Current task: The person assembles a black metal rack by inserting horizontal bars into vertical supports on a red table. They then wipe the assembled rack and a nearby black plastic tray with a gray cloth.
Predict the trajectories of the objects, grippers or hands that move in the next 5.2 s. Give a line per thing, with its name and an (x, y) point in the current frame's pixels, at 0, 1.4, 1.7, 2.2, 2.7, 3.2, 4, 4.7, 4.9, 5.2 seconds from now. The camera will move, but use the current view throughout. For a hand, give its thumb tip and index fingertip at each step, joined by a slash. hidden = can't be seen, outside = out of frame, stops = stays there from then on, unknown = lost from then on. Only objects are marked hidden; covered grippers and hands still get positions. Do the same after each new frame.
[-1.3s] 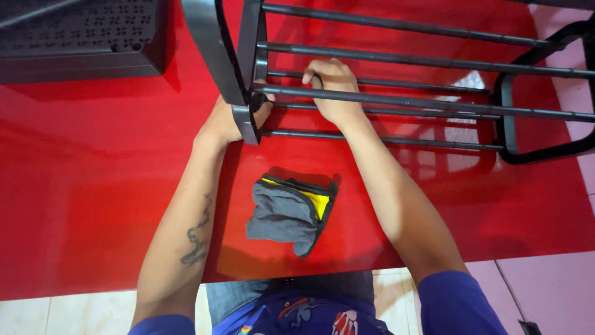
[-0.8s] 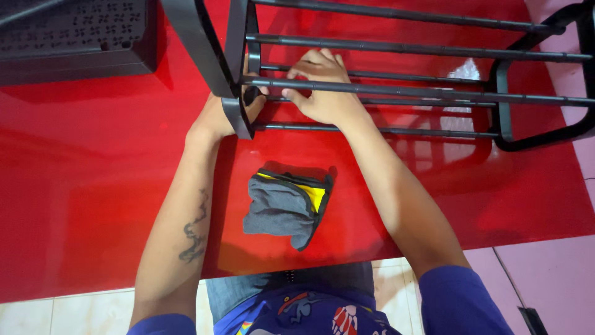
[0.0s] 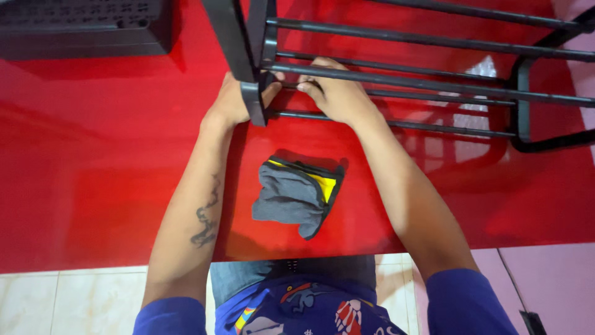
black metal rack: (404, 67) (442, 31) (442, 31) (422, 10) (420, 19) (420, 10) (406, 7) (401, 8) (399, 8) (402, 15)
left hand: (276, 87)/(275, 75) (251, 92)/(258, 67) (249, 83)/(235, 95) outside (589, 6)/outside outside outside outside outside outside
right hand: (302, 86)/(307, 83) (573, 141)/(563, 148) outside outside outside outside outside outside outside outside

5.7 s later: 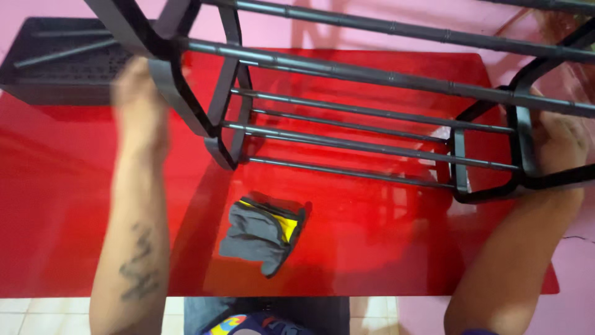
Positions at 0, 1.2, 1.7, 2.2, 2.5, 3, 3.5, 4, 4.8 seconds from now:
black metal rack: (372, 93) (346, 84) (339, 105) (332, 112) (332, 112) (324, 116) (316, 118) (312, 119) (328, 118)
left hand: (153, 63)/(167, 66) (162, 30)/(181, 18) (179, 141)/(189, 111) (199, 179)/(181, 166) (219, 182)/(198, 164) (215, 176)/(207, 164) (216, 174)/(208, 163) (219, 176)/(210, 166) (220, 156)/(224, 139)
right hand: (495, 85)/(482, 70) (530, 89)/(493, 72) (576, 154)/(514, 123) (292, 188)/(293, 185) (238, 176)/(236, 160) (240, 169)/(236, 163) (238, 171)/(233, 164) (236, 169)/(234, 162) (246, 150)/(244, 140)

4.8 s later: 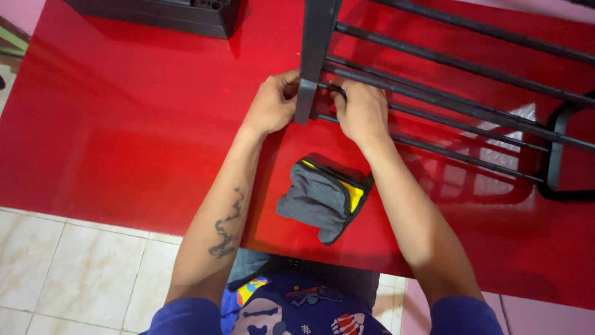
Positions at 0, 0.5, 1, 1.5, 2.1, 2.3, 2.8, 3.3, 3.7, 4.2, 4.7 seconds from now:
black metal rack: (451, 74) (452, 74) (453, 70) (473, 73) (521, 68) (521, 68) (523, 61) (488, 61) (477, 56) stops
left hand: (306, 95)/(315, 76) (318, 80)/(314, 62) (319, 80)/(316, 78) (298, 88)/(300, 96) (455, 167)/(458, 159) (510, 129)/(511, 127) (536, 112)/(547, 102) (536, 111)/(547, 99) (534, 107)/(547, 98) (546, 106)/(548, 97) (545, 105)/(547, 91)
right hand: (334, 95)/(334, 82) (336, 72)/(339, 57) (347, 64)/(345, 60) (367, 114)/(377, 90) outside (584, 172)/(585, 162) outside (568, 122)/(572, 106) (560, 122)/(570, 105) (561, 122)/(573, 107) (570, 120)/(579, 105)

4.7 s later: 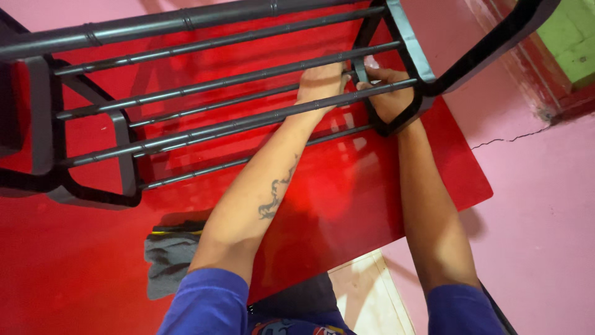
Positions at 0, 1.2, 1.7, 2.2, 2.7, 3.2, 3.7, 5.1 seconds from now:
black metal rack: (242, 76) (239, 80) (245, 75) (249, 77) (254, 73) (226, 94) (212, 92) (216, 83)
left hand: (346, 77)/(341, 65) (345, 105)/(344, 107) (354, 108)/(347, 103) (360, 140)/(357, 134) (361, 144)/(361, 135) (162, 226)/(160, 233) (131, 205)/(116, 186) (80, 165)/(134, 153)
right hand: (363, 84)/(365, 68) (368, 96)/(372, 85) (371, 94)/(369, 89) (371, 96)/(368, 100) (377, 99)/(376, 97) (382, 149)/(383, 157) (170, 189)/(165, 176) (187, 146)/(193, 141)

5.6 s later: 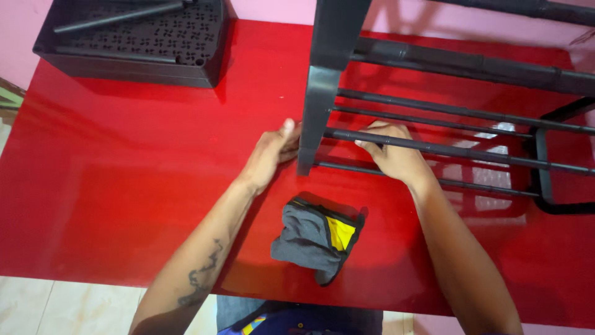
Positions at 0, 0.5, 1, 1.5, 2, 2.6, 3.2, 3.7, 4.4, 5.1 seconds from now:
black metal rack: (456, 98) (461, 96) (462, 91) (483, 76) (484, 93) (487, 99) (501, 96) (506, 91) (487, 75) (505, 78)
left hand: (287, 121)/(306, 125) (291, 93)/(311, 106) (303, 103)/(312, 114) (289, 102)/(292, 92) (319, 165)/(307, 115) (289, 178)/(340, 106) (308, 179)/(340, 95) (286, 68)/(305, 45) (307, 43)/(345, 75) (304, 41)/(322, 57)
right hand: (359, 140)/(357, 136) (377, 115)/(373, 104) (379, 114)/(377, 104) (379, 138)/(380, 115) (384, 149)/(391, 132) (383, 152)/(400, 153) (385, 150)/(403, 152) (430, 112)/(440, 77) (398, 105)/(415, 115) (418, 81)/(439, 89)

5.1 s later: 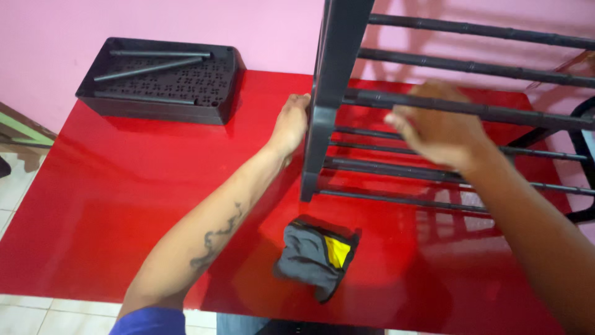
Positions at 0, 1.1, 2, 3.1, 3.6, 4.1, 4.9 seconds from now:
black metal rack: (456, 116) (467, 121) (482, 103) (494, 77) (485, 87) (489, 98) (590, 86)
left hand: (303, 93)/(317, 105) (284, 103)/(290, 69) (353, 138)/(307, 60) (347, 134)/(373, 34) (333, 134)/(364, 10) (331, 39)/(339, 52) (405, 21)/outside
right hand: (391, 120)/(410, 126) (403, 125)/(405, 112) (448, 121)/(487, 128) (452, 61)/(475, 71) (451, 73)/(463, 78) (488, 47)/(487, 45) (558, 46)/outside

